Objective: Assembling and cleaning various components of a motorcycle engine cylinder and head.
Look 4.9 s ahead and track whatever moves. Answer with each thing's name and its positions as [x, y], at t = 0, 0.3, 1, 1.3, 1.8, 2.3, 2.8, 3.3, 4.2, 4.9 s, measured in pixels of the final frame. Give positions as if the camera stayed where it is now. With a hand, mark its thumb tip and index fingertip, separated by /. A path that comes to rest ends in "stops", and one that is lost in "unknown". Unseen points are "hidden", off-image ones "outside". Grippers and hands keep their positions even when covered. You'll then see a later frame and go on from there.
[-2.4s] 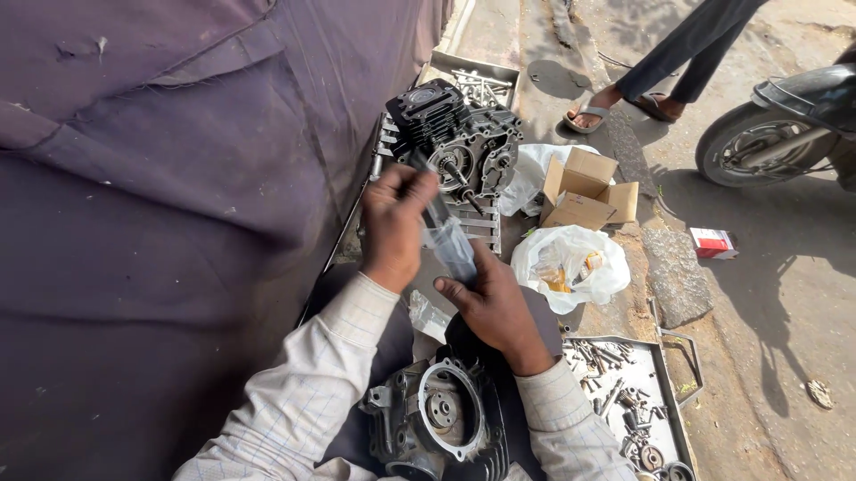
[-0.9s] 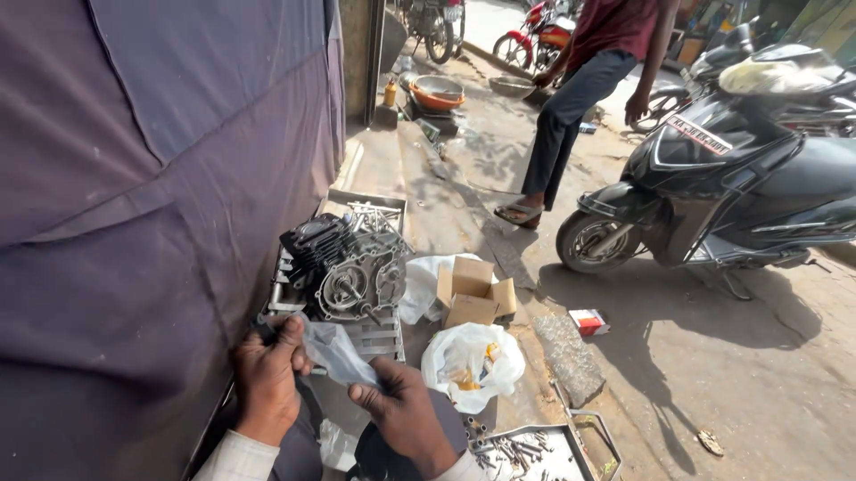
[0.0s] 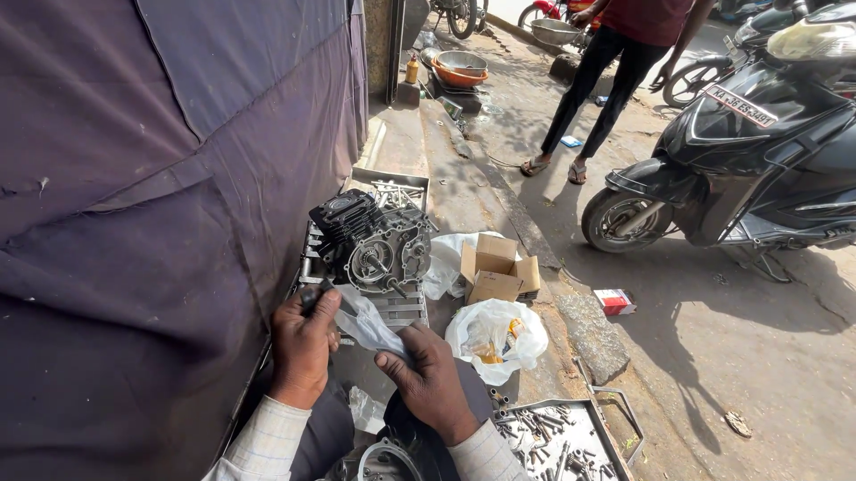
clear plastic sleeve: [370, 325] [461, 310] hidden hidden hidden hidden hidden hidden hidden hidden
straight black chain guide: [334, 299] [222, 288] [419, 366] [408, 376] [432, 353] [493, 362] [520, 418] [543, 402] [503, 434] [487, 411]
curved black chain tensioner blade: hidden [198, 317] [393, 369] [387, 382] [403, 357] [458, 365] [479, 416] [479, 400] [460, 427] [442, 414]
finned engine cylinder head: [388, 464] [388, 464] [388, 464] [388, 464] [388, 464] [388, 464] [386, 441] [375, 414] [363, 407] [348, 393]
left hand: [333, 290]/[334, 301] [160, 259]/[170, 278] [404, 330]/[406, 348] [393, 339]/[393, 353] [400, 334]/[414, 348] [380, 345]/[389, 344] [386, 429]/[366, 389] [361, 391]/[354, 359] [356, 388]/[349, 365] [348, 376]/[335, 364]
right hand: [377, 355]/[394, 351] [465, 352]/[481, 353] [406, 409]/[416, 353] [392, 425]/[400, 371] [412, 392]/[405, 375] [459, 403]/[456, 387] [483, 444]/[479, 427] [494, 431]/[497, 406] [460, 440]/[468, 427] [450, 431]/[452, 405]

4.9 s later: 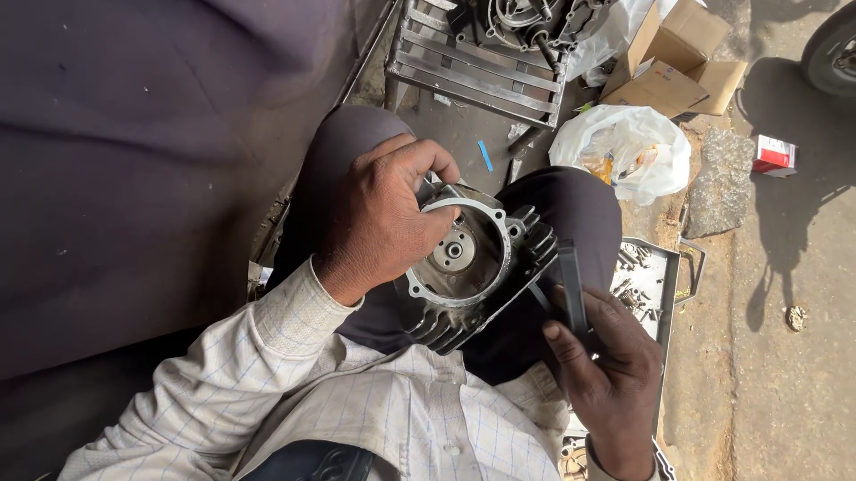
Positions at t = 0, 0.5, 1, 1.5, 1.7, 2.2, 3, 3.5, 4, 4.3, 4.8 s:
straight black chain guide: [572, 294] [599, 342] [497, 417] stops
curved black chain tensioner blade: [544, 301] [552, 325] [541, 311] [554, 328] [548, 324] [544, 330] stops
finned engine cylinder head: [468, 262] [463, 276] [463, 273] [461, 278] [456, 273] [451, 276] stops
small metal bolt: hidden [434, 177] [434, 179] [476, 166] [494, 160] [505, 233] [492, 232] hidden hidden hidden hidden
left hand: [452, 208]/[442, 186] [438, 223]/[451, 90] [439, 223]/[459, 80] [447, 215]/[436, 66] [442, 220]/[431, 68] [443, 223]/[453, 81] [444, 217]/[449, 89] [444, 218]/[455, 86] [442, 217]/[454, 87] [439, 219]/[456, 84] [439, 223]/[453, 93]
right hand: [547, 325]/[562, 296] [587, 369]/[588, 339] [505, 391]/[511, 327] [440, 172]/[436, 146] [513, 173]/[515, 166] [520, 243]/[519, 228] [493, 244]/[510, 234] [490, 253]/[517, 239] [498, 255]/[508, 234] [490, 255]/[510, 229] [500, 252]/[515, 239]

